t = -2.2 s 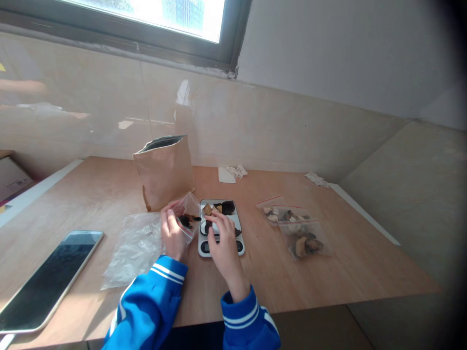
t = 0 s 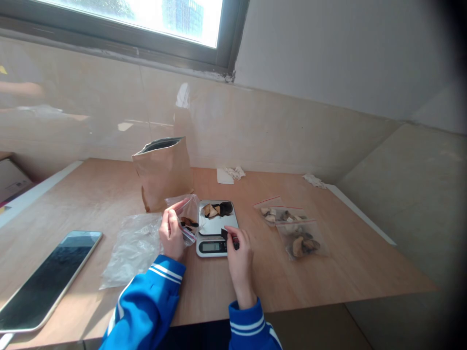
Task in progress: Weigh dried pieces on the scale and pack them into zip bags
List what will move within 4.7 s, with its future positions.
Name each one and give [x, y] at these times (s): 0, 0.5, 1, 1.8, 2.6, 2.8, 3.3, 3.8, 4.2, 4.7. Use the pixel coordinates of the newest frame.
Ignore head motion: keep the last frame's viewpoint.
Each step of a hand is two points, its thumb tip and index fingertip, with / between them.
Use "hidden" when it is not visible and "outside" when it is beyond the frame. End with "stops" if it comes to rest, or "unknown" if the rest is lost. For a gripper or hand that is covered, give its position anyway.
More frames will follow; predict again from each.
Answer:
small dark dried piece: hidden hidden hidden hidden hidden [209, 213] [239, 208] hidden hidden hidden
right hand: [232, 234]/[226, 229] [210, 227]/[205, 217] [210, 217]/[212, 204] [218, 216]/[215, 214] [206, 216]/[201, 204] [211, 218]/[207, 209] [239, 213]/[239, 207] [214, 213]/[207, 204] [225, 216]/[221, 209] [241, 211]/[236, 205]

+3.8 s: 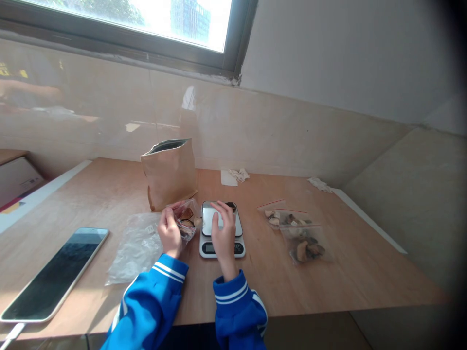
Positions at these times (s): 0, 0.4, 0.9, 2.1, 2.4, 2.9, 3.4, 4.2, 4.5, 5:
clear zip bag with red seal: [186, 220] [187, 220] [187, 220] [199, 218] [214, 232] [212, 237] [223, 239] [235, 245] [234, 246] [228, 244]
left hand: [170, 209]/[180, 206] [170, 209]/[180, 206] [170, 208]/[181, 206] [179, 214]/[185, 203] [191, 214]/[190, 204] [187, 215]/[183, 213] [201, 215]/[198, 214] [207, 231]/[208, 230] [205, 234]/[207, 229] [205, 231]/[205, 228]
right hand: [218, 214]/[212, 205] [229, 218]/[225, 210] [245, 213]/[240, 206] [209, 232]/[210, 213] [231, 232]/[227, 221] [238, 231]/[224, 231] [256, 234]/[239, 231] [272, 236]/[262, 236] [271, 237]/[263, 237] [265, 237]/[254, 236]

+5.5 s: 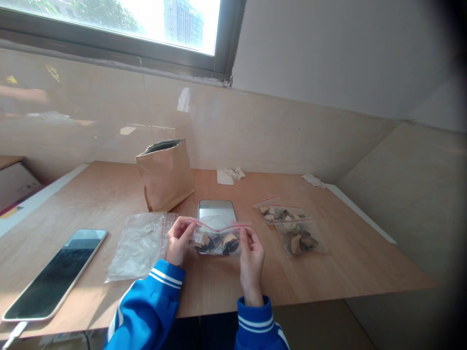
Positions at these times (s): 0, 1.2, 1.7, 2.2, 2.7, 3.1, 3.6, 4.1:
left hand: [195, 224]/[195, 225] [198, 226]/[196, 226] [204, 229]/[205, 227] [204, 229]/[204, 229] [210, 235]/[210, 237] stops
right hand: [243, 230]/[238, 228] [235, 231]/[232, 227] [238, 232]/[235, 225] [231, 233]/[229, 232] [224, 238]/[223, 237] [223, 238]/[223, 239] [220, 238]/[220, 239] [216, 239]/[214, 238]

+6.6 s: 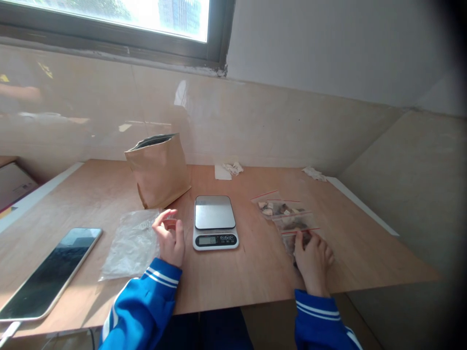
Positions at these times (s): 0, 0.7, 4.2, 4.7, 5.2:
brown paper pouch with red label: [159, 171] [163, 173] [184, 219] [184, 216] [179, 202]
left hand: [180, 222]/[172, 213] [162, 202]/[146, 188] [160, 208]/[162, 200] [160, 209]/[161, 199] unknown
right hand: [299, 232]/[310, 233] [296, 211]/[304, 208] unknown

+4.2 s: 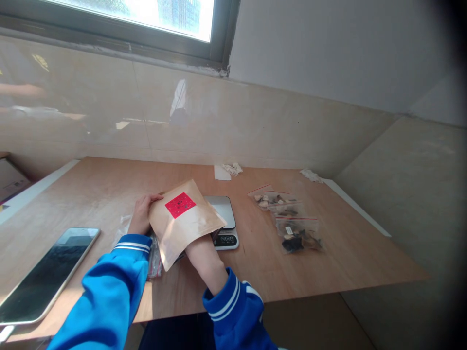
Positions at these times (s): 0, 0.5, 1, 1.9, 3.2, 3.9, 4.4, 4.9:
brown paper pouch with red label: [184, 220] [183, 216] [179, 203] [172, 180] [181, 199] [185, 212] [184, 216] [181, 215]
handful of brown dried pieces: hidden hidden [235, 212] [215, 209] stops

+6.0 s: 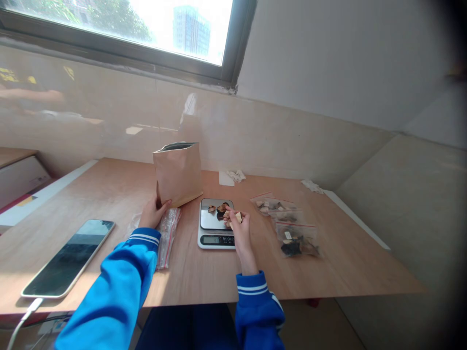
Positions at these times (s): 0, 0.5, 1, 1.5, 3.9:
brown paper pouch with red label: [179, 175] [179, 175] [179, 175] [178, 176] [189, 210]
right hand: [232, 210]/[236, 213] [241, 209]/[237, 211] [258, 215]/[246, 216] [219, 218]/[212, 212] [176, 218]/[173, 207]

